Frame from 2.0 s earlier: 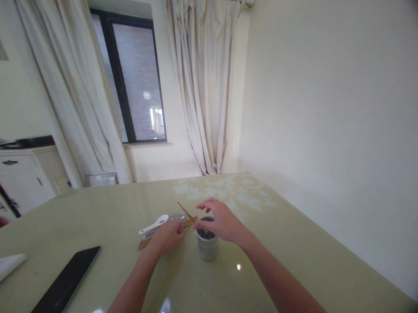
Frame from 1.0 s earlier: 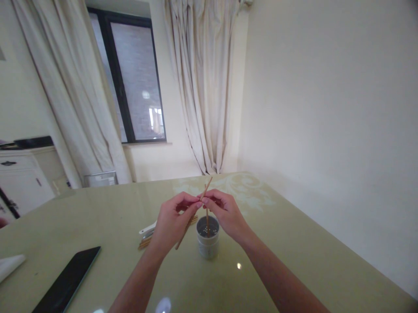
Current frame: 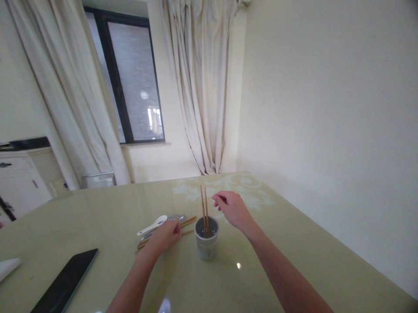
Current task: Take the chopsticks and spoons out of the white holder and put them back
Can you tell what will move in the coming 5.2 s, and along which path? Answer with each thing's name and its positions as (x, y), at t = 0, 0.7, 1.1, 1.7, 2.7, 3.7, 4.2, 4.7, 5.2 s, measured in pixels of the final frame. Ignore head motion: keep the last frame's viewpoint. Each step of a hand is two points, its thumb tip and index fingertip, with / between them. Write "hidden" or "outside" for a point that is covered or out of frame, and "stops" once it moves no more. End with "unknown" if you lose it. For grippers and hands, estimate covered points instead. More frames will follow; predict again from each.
wooden chopstick: (167, 238) (207, 200) (215, 203) (206, 207) hidden hidden hidden hidden hidden
wooden chopstick: hidden hidden hidden (166, 236) (185, 200) (198, 202) (221, 195) (208, 211) hidden
left hand: (176, 234)/(178, 235) (190, 203)/(191, 206) (174, 229)/(177, 230) (175, 231)/(176, 232) (188, 198)/(186, 196) (201, 204)/(202, 200) (201, 205)/(195, 204) (209, 212)/(210, 211) (177, 222)/(179, 223)
right hand: (215, 196)/(213, 205) (219, 181)/(215, 186) (217, 189)/(212, 194) (208, 204)/(207, 208) (209, 202)/(204, 204) (205, 196)/(202, 197) (226, 179)/(226, 182) (210, 203)/(208, 206) (206, 205)/(207, 208)

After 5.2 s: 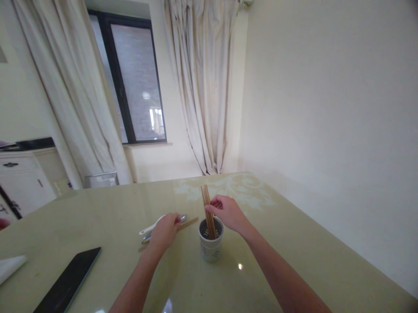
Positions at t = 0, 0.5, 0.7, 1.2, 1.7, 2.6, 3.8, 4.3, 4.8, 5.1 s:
wooden chopstick: (170, 232) (170, 235) (173, 231) (207, 200) (215, 207) (210, 210) hidden hidden hidden hidden
wooden chopstick: hidden hidden hidden hidden (168, 236) (182, 205) (211, 210) (213, 209) hidden hidden
small metal spoon: (164, 229) (164, 229) (164, 229) (164, 229) (164, 229) (164, 229) (164, 229) (164, 229) (177, 228) (184, 205)
left hand: (179, 222)/(181, 223) (173, 230)/(176, 232) (174, 224)/(175, 229) (199, 203)/(199, 205) (178, 230)/(182, 231) (184, 195)/(183, 194) (205, 209)/(204, 212) (169, 221)/(171, 223) (171, 229)/(173, 231) (180, 211)/(181, 214)
right hand: (208, 205)/(209, 208) (211, 204)/(210, 209) (216, 196)/(214, 200) (213, 189)/(209, 192) (215, 198)/(211, 203) (209, 197)/(205, 195) (209, 209)/(210, 210) (211, 212)/(214, 215) (215, 201)/(220, 205) (215, 192)/(215, 190)

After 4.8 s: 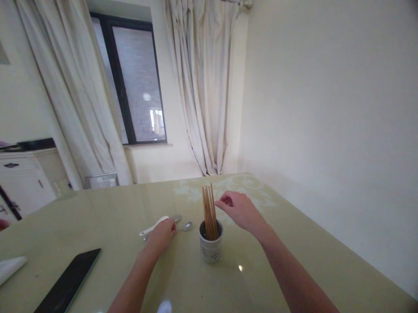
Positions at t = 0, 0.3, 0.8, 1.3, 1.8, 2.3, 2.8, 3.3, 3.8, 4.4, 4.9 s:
small metal spoon: (178, 230) (184, 206) (214, 208) (203, 219) (202, 218) (200, 216) stops
large metal spoon: (171, 221) (171, 221) (171, 221) (171, 221) (171, 223) (172, 222) (176, 200) (219, 201) (217, 219) stops
white ceramic spoon: (155, 226) (155, 226) (155, 226) (155, 226) (155, 226) (155, 226) (155, 226) (155, 226) (155, 226) (178, 202) (213, 213)
left hand: (171, 230)/(173, 232) (180, 212)/(181, 216) (177, 208)/(179, 210) (162, 227)/(167, 224) (164, 225)/(166, 227) (164, 226)/(167, 229) (176, 208)/(175, 211) (200, 213)/(197, 216) (173, 217)/(174, 217) (183, 203)/(183, 203) (202, 205)/(200, 206)
right hand: (215, 202)/(220, 206) (215, 193)/(215, 191) (219, 189)/(216, 192) (203, 212)/(201, 213) (203, 210)/(200, 212) (203, 209)/(201, 206) (205, 201)/(202, 191) (223, 187)/(219, 191) (218, 207)/(215, 204) (208, 198)/(209, 199) (217, 199)/(216, 201)

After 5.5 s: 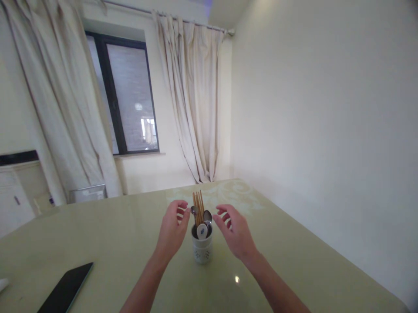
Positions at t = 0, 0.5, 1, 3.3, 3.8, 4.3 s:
white utensil holder: (202, 246) (209, 243) (249, 218) (248, 221) stops
small metal spoon: (195, 216) (201, 216) (247, 198) stops
large metal spoon: (208, 220) (212, 221) (257, 205) stops
white ceramic spoon: (202, 232) (207, 232) (252, 212) stops
left hand: (189, 206)/(187, 206) (192, 239)/(195, 236) (199, 242)/(203, 247) (219, 272)/(226, 265) stops
right hand: (214, 217)/(215, 211) (203, 251)/(208, 227) (240, 220)/(249, 215) unknown

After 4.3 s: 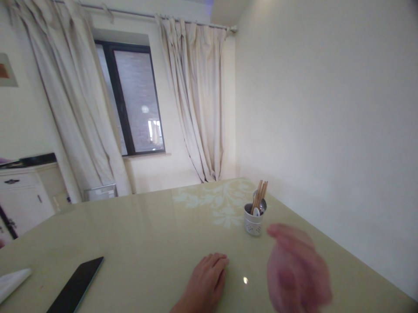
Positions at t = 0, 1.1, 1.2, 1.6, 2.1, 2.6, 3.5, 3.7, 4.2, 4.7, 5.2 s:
white utensil holder: (253, 221) (234, 233) (228, 238) (216, 258) (212, 261) (213, 259) (212, 260) (212, 260) (212, 261) (211, 258) (207, 254)
small metal spoon: (255, 197) (229, 207) (222, 209) (205, 223) (200, 227) (199, 230) (199, 230) (199, 229) (198, 228) (200, 225) (194, 231)
large metal spoon: (263, 208) (240, 213) (233, 216) (219, 228) (215, 231) (215, 230) (215, 231) (215, 230) (215, 230) (215, 230) (211, 226)
white ceramic spoon: (256, 212) (237, 224) (232, 228) (220, 243) (216, 247) (216, 246) (217, 247) (216, 247) (216, 247) (216, 245) (211, 248)
left hand: (223, 272)/(231, 264) (213, 253)/(210, 235) (211, 250)/(207, 233) (201, 241)/(200, 227) (203, 233)/(203, 232) (203, 237)/(203, 238) (204, 237)/(203, 237) (204, 237)/(203, 237) (203, 236)/(203, 234) (192, 223)/(199, 219) (205, 206)/(206, 211)
right hand: (267, 240)/(275, 222) (231, 239)/(235, 220) (225, 246)/(230, 223) (213, 271)/(212, 239) (210, 276)/(210, 242) (211, 276)/(209, 243) (210, 276)/(210, 241) (210, 276)/(210, 242) (216, 274)/(215, 231) (210, 273)/(210, 231) (206, 270)/(204, 233)

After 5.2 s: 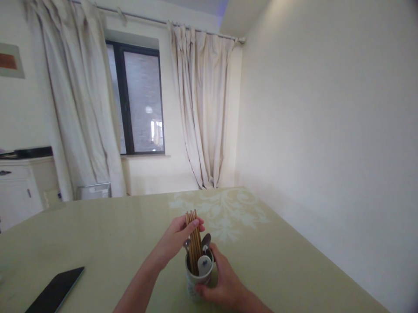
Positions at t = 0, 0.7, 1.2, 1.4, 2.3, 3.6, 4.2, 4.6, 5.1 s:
large metal spoon: (206, 243) (207, 240) (203, 240) (192, 241) stops
bunch of wooden chopsticks: (194, 241) (191, 239) (188, 236) (182, 229) (137, 226) (179, 239) (179, 252) (179, 252) (179, 247)
pair of wooden chopsticks: hidden (201, 232) (198, 228) (198, 228) (189, 228) (220, 199) (205, 220) (195, 230) (184, 242)
left hand: (201, 219)/(202, 224) (198, 214)/(203, 214) (193, 210)/(196, 202) (187, 203)/(191, 195) (132, 190)/(142, 196) (183, 239)/(184, 242) (168, 263)/(174, 254) (177, 255)/(181, 244) (176, 256)/(182, 242)
right hand: (197, 292)/(198, 248) (197, 293)/(200, 246) (205, 283)/(204, 241) (213, 232)/(214, 211) (161, 266)/(192, 196) (231, 188)/(231, 185) (214, 205)/(213, 207) (200, 224)/(202, 227) (193, 240)/(195, 241)

